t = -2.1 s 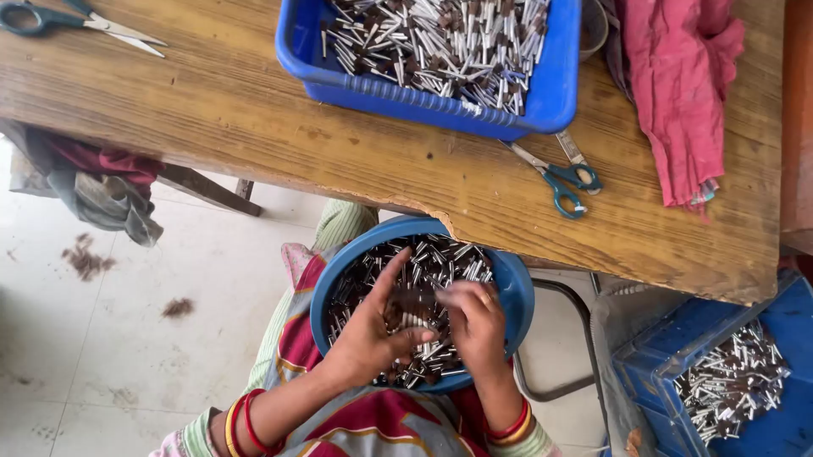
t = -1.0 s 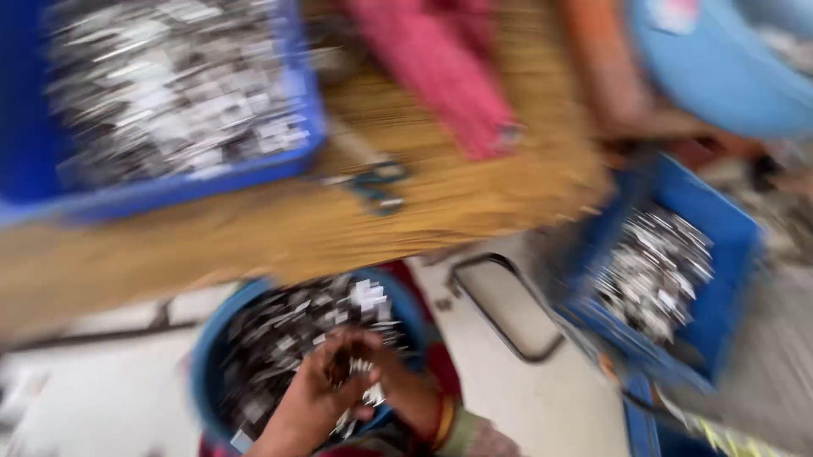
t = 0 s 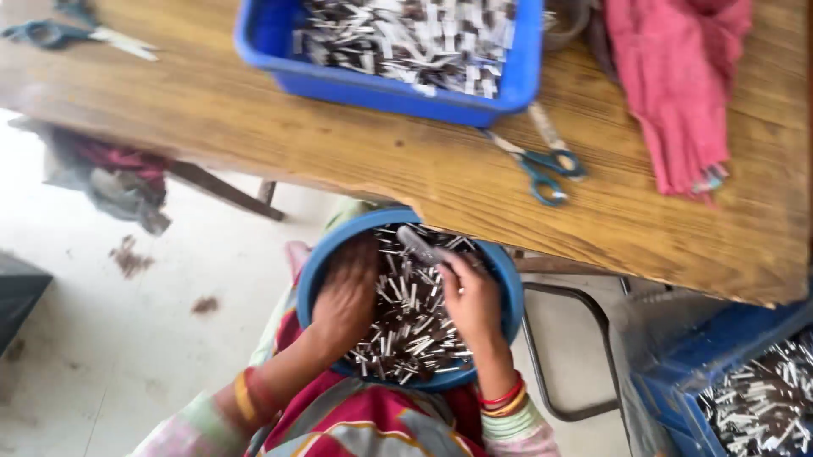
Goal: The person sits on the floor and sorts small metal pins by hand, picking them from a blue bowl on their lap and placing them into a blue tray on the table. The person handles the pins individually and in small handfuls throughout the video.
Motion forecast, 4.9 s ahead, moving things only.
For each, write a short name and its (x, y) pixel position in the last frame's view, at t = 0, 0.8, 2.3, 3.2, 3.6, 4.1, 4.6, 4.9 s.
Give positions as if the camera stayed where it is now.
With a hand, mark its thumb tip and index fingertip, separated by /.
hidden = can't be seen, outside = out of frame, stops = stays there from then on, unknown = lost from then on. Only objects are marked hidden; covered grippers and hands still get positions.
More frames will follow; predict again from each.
small grey comb: (418, 246) (401, 247) stops
bunch of brown-bristled metal pins: hidden (416, 273) (407, 292) (399, 298) (397, 300) (406, 306) (413, 308) (431, 287)
left hand: (362, 290)/(369, 243) (424, 296)/(423, 269) (410, 307)/(402, 245) (417, 311)/(426, 290) (408, 281)/(422, 271) (415, 305)/(419, 272) (414, 334)/(416, 293) (394, 322)/(414, 301)
right hand: (438, 266)/(437, 250) (425, 275)/(423, 264) (393, 317)/(394, 266) (382, 332)/(377, 272) (418, 292)/(411, 277) (389, 337)/(394, 261) (419, 293)/(433, 303) (453, 262)/(454, 280)

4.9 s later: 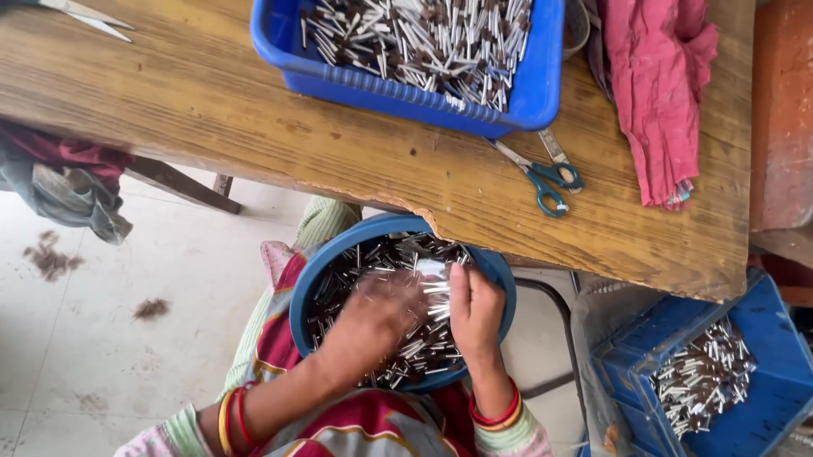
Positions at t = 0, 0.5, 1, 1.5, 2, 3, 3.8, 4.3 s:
small grey comb: (452, 268) (452, 268) (452, 268) (452, 268) (424, 291) (387, 321) (396, 319) (416, 317)
bunch of brown-bristled metal pins: (434, 292) (404, 343) (369, 283) (395, 328) (379, 336) (373, 305) (382, 303) (389, 304)
left hand: (398, 327)/(417, 306) (413, 371)/(428, 297) (386, 283)/(390, 275) (410, 321)/(414, 283) (393, 322)/(401, 300) (395, 326)/(377, 250) (407, 326)/(386, 248) (412, 332)/(398, 247)
right hand: (458, 266)/(456, 284) (401, 331)/(408, 334) (424, 286)/(431, 271) (375, 356)/(384, 283) (398, 306)/(400, 279) (422, 303)/(414, 299) (427, 299)/(418, 296) (432, 300)/(428, 294)

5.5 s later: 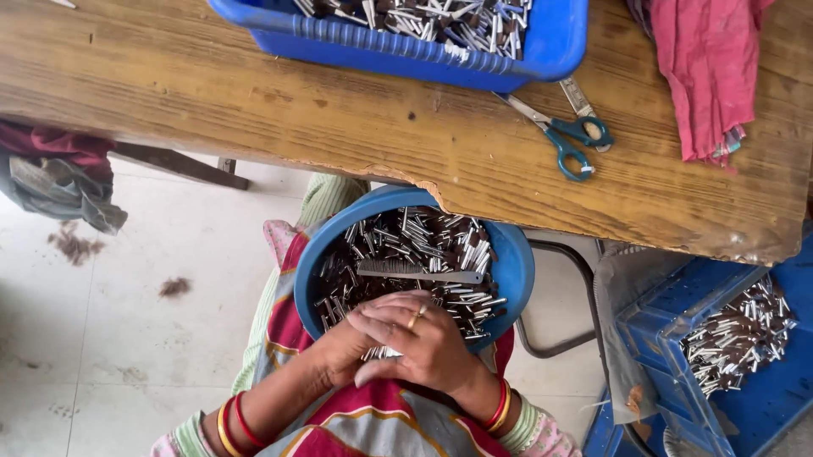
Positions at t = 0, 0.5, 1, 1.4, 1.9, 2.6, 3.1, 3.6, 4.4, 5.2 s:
small grey comb: (418, 272) (414, 276) (420, 276) (409, 290) (415, 295) (428, 280) (437, 269) (426, 271) (407, 274) (407, 266)
bunch of brown-bristled metal pins: (380, 349) (376, 303) (401, 310) (391, 282) (389, 284) (415, 303) (403, 320) (385, 309) (398, 305) (399, 298)
left hand: (404, 325)/(421, 294) (384, 281)/(384, 240) (415, 328)/(393, 233) (415, 305)/(385, 217) (409, 308)/(386, 224) (429, 323)/(416, 240) (409, 293)/(419, 280) (399, 300)/(410, 270) (414, 324)/(400, 232) (420, 317)/(399, 222)
right hand: (368, 364)/(361, 308) (435, 277)/(432, 267) (429, 279)/(417, 272) (439, 275)/(429, 270) (433, 279)/(426, 273) (431, 279)/(422, 269) (387, 349)/(384, 277) (402, 294)/(402, 267) (434, 284)/(418, 271) (431, 277)/(420, 264)

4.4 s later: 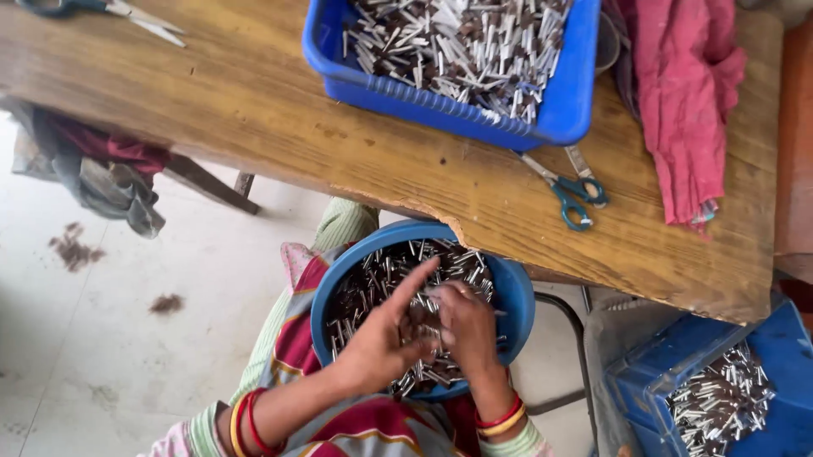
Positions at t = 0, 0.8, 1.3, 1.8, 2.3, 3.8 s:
small grey comb: (424, 301) (425, 293) (428, 317) (454, 314) (478, 312) (478, 312)
bunch of brown-bristled metal pins: (418, 326) (421, 319) (419, 306) (420, 312) (422, 331) (401, 366)
left hand: (432, 345)/(424, 261) (439, 339)/(425, 251) (439, 337)/(427, 256) (436, 327)/(435, 288) (433, 330)/(438, 306) (423, 346)/(436, 318)
right hand: (447, 313)/(435, 298) (446, 305)/(438, 292) (454, 306)/(446, 298) (437, 300)/(426, 281) (398, 370)/(419, 303) (391, 377)/(384, 327)

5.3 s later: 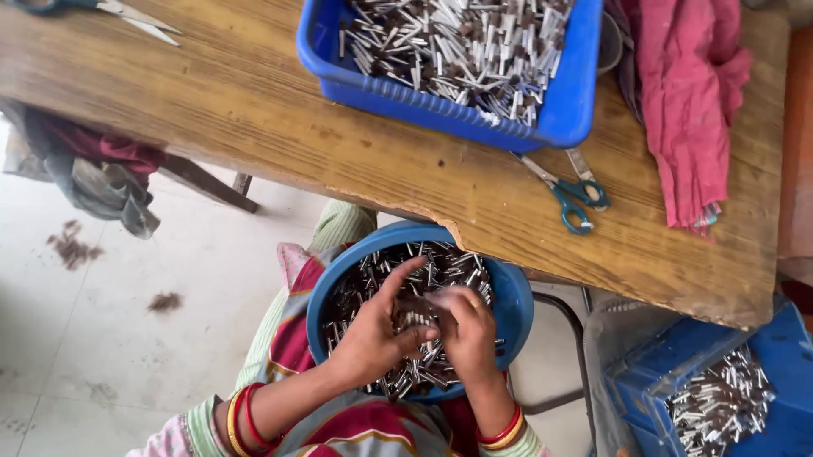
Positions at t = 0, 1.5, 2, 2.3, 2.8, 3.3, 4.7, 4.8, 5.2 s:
small grey comb: (418, 305) (427, 300) (419, 303) (409, 333) (412, 300) (419, 306) hidden hidden (438, 257)
bunch of brown-bristled metal pins: (413, 320) (400, 368) (386, 337) (384, 311) (404, 321) (415, 331) hidden hidden hidden
left hand: (431, 336)/(418, 260) (404, 351)/(412, 334) (394, 319)/(397, 300) (398, 323)/(392, 269) (422, 345)/(401, 255) (430, 352)/(412, 258) outside/(759, 442) (550, 397)/(585, 347) (390, 291)/(405, 247)
right hand: (442, 308)/(437, 299) (376, 391)/(390, 320) (427, 315)/(424, 298) (436, 318)/(431, 309) (440, 312)/(433, 307) (443, 313)/(436, 305) (484, 328)/(488, 317) (488, 329)/(494, 305) (461, 279)/(462, 262)

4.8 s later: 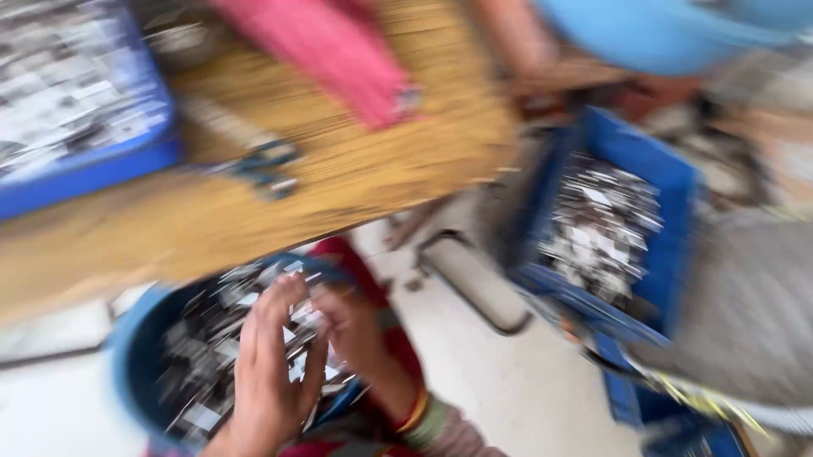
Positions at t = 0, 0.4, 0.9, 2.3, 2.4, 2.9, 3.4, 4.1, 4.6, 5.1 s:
small grey comb: hidden (258, 275) (318, 281) stops
bunch of brown-bristled metal pins: hidden hidden (228, 334) (226, 347) (226, 344) (217, 350) (212, 354) (218, 353) (209, 341) (203, 354)
left hand: (330, 353)/(310, 293) (217, 338)/(201, 290) (251, 343)/(237, 311) (248, 340)/(253, 301) (242, 342)/(247, 302) (229, 333)/(240, 311) (228, 333)/(238, 309) (229, 331)/(243, 307) (199, 319)/(216, 302) (227, 339)/(235, 305)
right hand: (317, 313)/(304, 289) (251, 288)/(246, 272) (185, 363)/(168, 307) (228, 377)/(189, 307) (225, 379)/(179, 312) (229, 322)/(214, 312) (188, 392)/(148, 319) (199, 388)/(156, 312) (220, 334)/(210, 313) (179, 391)/(146, 317)

